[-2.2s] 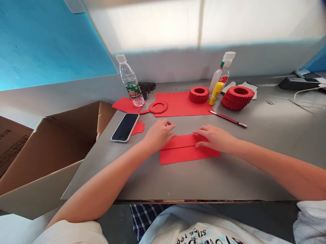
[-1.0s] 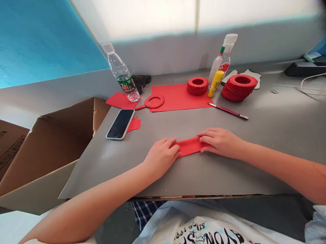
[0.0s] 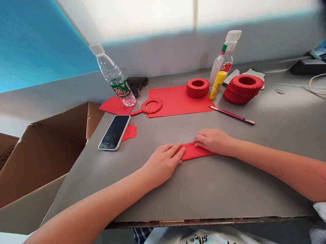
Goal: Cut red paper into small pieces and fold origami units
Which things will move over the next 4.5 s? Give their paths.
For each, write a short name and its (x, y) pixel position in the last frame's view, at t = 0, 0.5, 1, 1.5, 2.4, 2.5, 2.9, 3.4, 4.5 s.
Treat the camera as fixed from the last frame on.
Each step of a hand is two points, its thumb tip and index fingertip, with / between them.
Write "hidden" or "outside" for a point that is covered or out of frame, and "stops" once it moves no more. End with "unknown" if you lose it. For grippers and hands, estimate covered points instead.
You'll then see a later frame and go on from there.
folded red paper strip: (190, 151) (188, 150) (188, 149) (191, 159) (191, 157) (191, 156) (192, 157) stops
left hand: (180, 161)/(185, 150) (196, 190)/(200, 156) (195, 178)/(195, 146) (178, 171)/(182, 162) (187, 159)/(192, 144) (187, 159)/(192, 144) (188, 160)/(192, 145) (187, 160)/(193, 145) (188, 163)/(196, 146)
right hand: (195, 144)/(200, 143) (198, 143)/(200, 144) (198, 142)/(202, 143) (202, 158)/(197, 153) (201, 153)/(193, 146) (201, 153)/(192, 147) (201, 152)/(193, 145) stops

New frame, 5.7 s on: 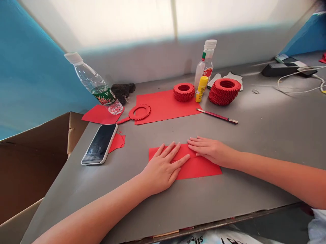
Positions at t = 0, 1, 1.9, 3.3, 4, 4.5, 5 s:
folded red paper strip: (185, 161) (179, 162) (183, 161) (180, 154) stops
left hand: (179, 168)/(189, 156) (159, 174)/(162, 149) (174, 158)/(172, 146) (178, 173)/(180, 156) (179, 183)/(187, 156) (184, 192)/(188, 156) (183, 193)/(186, 154)
right hand: (199, 152)/(188, 148) (199, 156)/(187, 151) (191, 156)/(186, 145) (190, 145)/(191, 145) (188, 144)/(191, 146) stops

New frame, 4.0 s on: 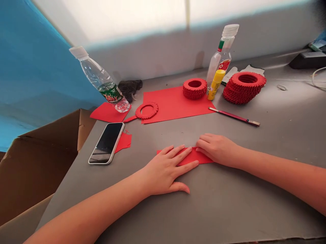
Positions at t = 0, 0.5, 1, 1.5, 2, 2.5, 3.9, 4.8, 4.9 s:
folded red paper strip: (191, 157) (191, 157) (190, 156) (191, 154) (191, 154) (187, 156) (197, 155) (196, 150) (196, 150)
left hand: (190, 193)/(198, 162) (196, 206)/(200, 162) (194, 205)/(198, 160) (195, 203)/(198, 156) (190, 206)/(197, 158) (174, 188)/(182, 158) (172, 165)/(177, 156) (187, 159)/(188, 141) (194, 165)/(193, 144)
right hand: (199, 148)/(202, 150) (198, 149)/(198, 148) (197, 147)/(198, 148) (207, 178)/(195, 157) (214, 197)/(194, 155) (213, 195)/(194, 159) unknown

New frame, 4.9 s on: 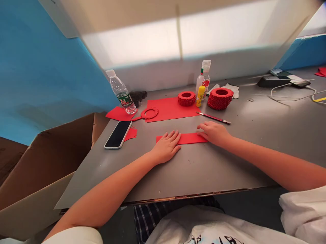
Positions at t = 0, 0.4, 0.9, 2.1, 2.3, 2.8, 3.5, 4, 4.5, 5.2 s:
folded red paper strip: (184, 139) (182, 139) (181, 138) (181, 140) (180, 140) (183, 140) (182, 145) (182, 147) (180, 146) (177, 146)
left hand: (182, 147)/(182, 135) (184, 156)/(185, 137) (182, 163)/(188, 144) (152, 155)/(156, 144) (162, 143)/(163, 132) (165, 146)/(167, 141) (188, 185)/(183, 156) (186, 176)/(182, 152) (180, 176)/(181, 151) (170, 172)/(177, 152)
right hand: (198, 133)/(197, 132) (184, 141)/(181, 137) (189, 143)/(184, 135) (203, 142)/(199, 134) (202, 142)/(200, 133) (207, 137)/(199, 136) (176, 140)/(180, 140) (176, 141)/(180, 140) (182, 148)/(176, 143) (182, 151)/(175, 142)

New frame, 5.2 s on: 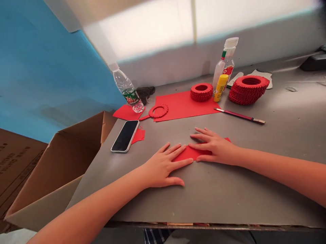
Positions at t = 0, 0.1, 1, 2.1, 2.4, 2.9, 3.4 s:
folded red paper strip: (194, 152) (193, 150) (201, 149) (192, 151) (191, 154) (213, 161) (225, 166)
red utility knife: (239, 115) (239, 115) (239, 115) (235, 193) (234, 180) (279, 166) hidden
left hand: (186, 186)/(194, 160) (184, 185)/(193, 159) (164, 185)/(175, 161) (183, 160)/(202, 150) (186, 164)/(205, 154) (207, 154)/(219, 156) (233, 200)/(254, 163)
right hand: (199, 157)/(189, 146) (200, 157)/(191, 146) (245, 138)/(234, 125) (253, 202)/(233, 187) (253, 193)/(238, 177) (251, 185)/(249, 162) (314, 199)/(281, 175)

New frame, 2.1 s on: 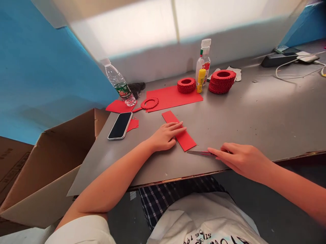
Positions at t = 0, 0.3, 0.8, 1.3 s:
folded red paper strip: (179, 131) (178, 132) (193, 131) (193, 119)
red utility knife: (210, 153) (208, 144) (229, 123) (245, 99)
left hand: (173, 138)/(187, 129) (175, 141)/(189, 131) (188, 125)/(197, 127) (199, 140)/(211, 117)
right hand: (222, 157)/(209, 150) (221, 150)/(211, 142) (216, 140)/(215, 126) (229, 119)/(219, 115)

